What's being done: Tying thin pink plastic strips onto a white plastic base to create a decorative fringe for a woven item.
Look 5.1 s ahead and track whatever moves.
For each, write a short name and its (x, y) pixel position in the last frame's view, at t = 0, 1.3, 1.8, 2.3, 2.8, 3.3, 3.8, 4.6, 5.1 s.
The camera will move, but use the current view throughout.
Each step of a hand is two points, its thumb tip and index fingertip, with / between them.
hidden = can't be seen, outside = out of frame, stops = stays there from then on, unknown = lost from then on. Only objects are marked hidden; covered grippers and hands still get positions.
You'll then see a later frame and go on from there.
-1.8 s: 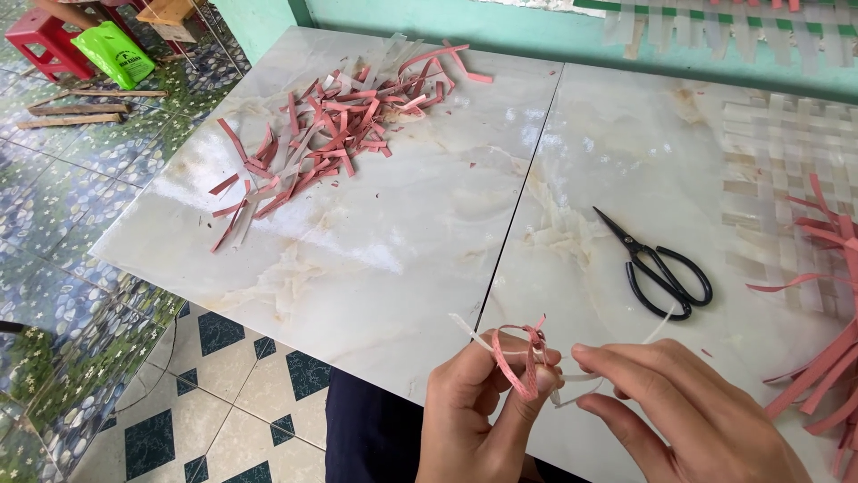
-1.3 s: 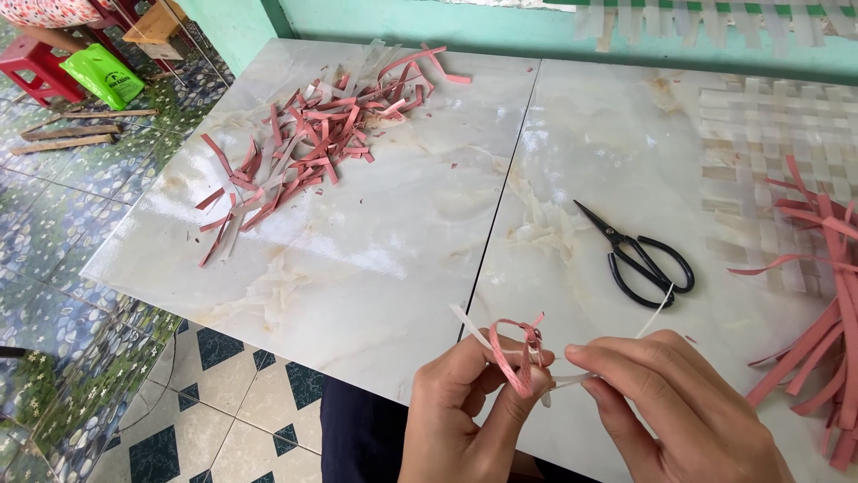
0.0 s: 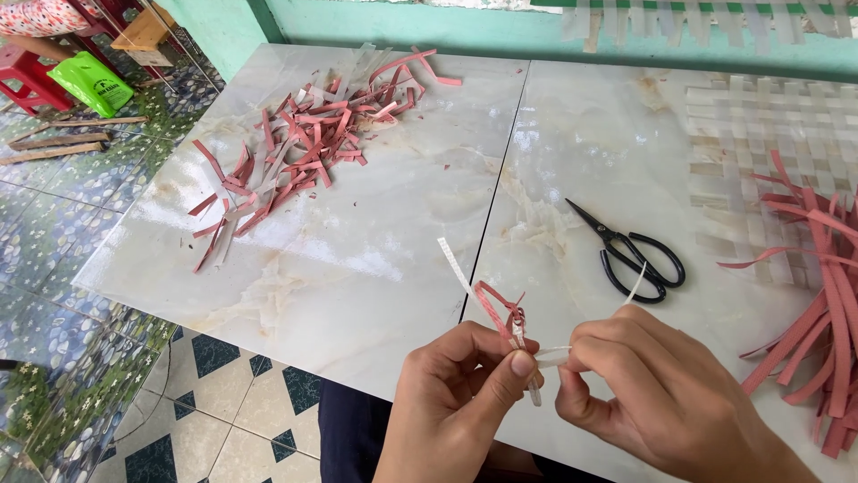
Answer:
knotted pink and white plastic strips: (517, 338) (529, 349) (540, 367) (537, 366) (548, 374) (542, 377) (539, 382) (577, 383) (595, 400)
left hand: (529, 355)/(532, 362) (536, 375)/(541, 376) (542, 396)/(543, 393) (536, 391)/(542, 387) (550, 406)/(559, 405) (553, 410)/(553, 406) (553, 421)/(550, 414) (576, 411)/(582, 418) (589, 432)/(594, 432)
right hand: (561, 357)/(583, 363) (558, 421)/(589, 396) (593, 425)/(566, 371) (588, 422)/(560, 400) (583, 436)/(585, 439) (580, 437)/(559, 393) (561, 440)/(590, 438) (577, 394)/(570, 401) (607, 414)/(607, 416)

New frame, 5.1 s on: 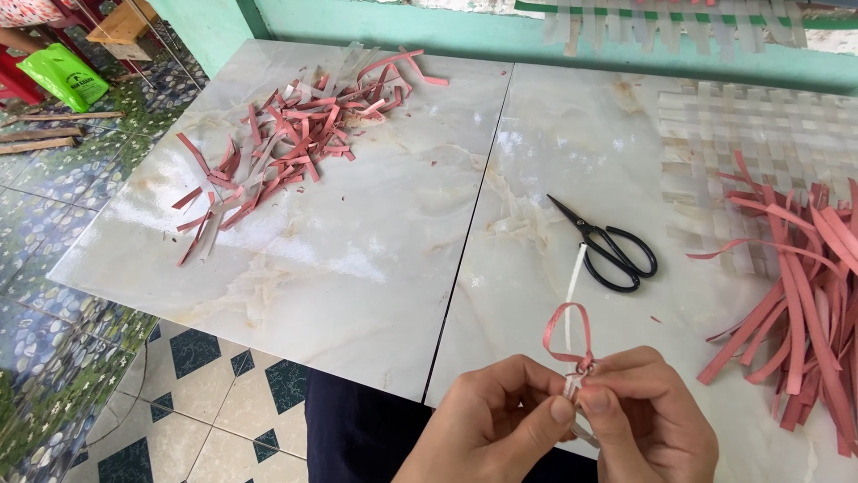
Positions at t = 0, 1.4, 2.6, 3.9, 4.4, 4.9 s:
knotted pink and white plastic strips: (578, 376) (575, 378) (552, 374) (567, 402) (554, 399) (547, 398)
left hand: (572, 404)/(577, 405) (552, 386)/(566, 405) (516, 352)/(540, 369) (564, 398)/(571, 409) (548, 394)/(563, 397) (544, 393)/(559, 395)
right hand: (589, 388)/(589, 391) (587, 447)/outside (564, 444)/outside outside outside outside

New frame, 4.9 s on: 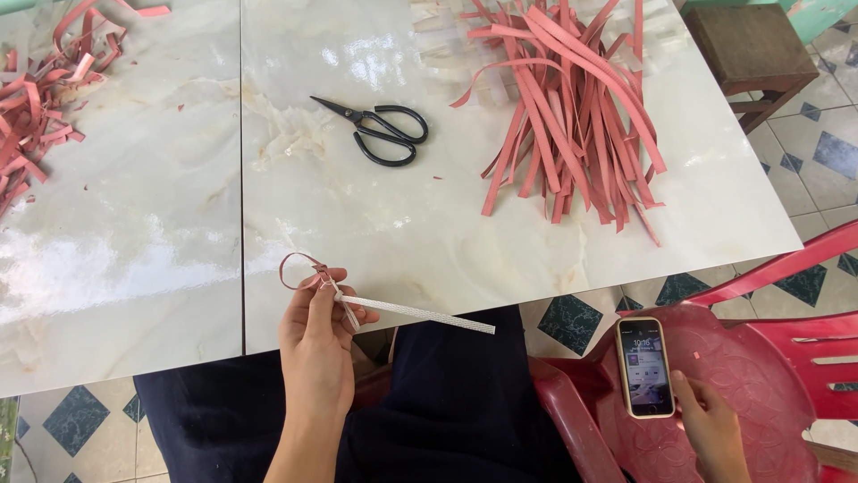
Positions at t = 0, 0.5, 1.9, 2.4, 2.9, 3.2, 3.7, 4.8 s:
right hand: (678, 375)/(673, 382) (675, 366)/(669, 372) (665, 371)/(665, 373) (665, 373)/(665, 373) (665, 372)/(665, 374) (662, 371)/(664, 375) (664, 372)/(665, 374) (620, 373)/(668, 367)

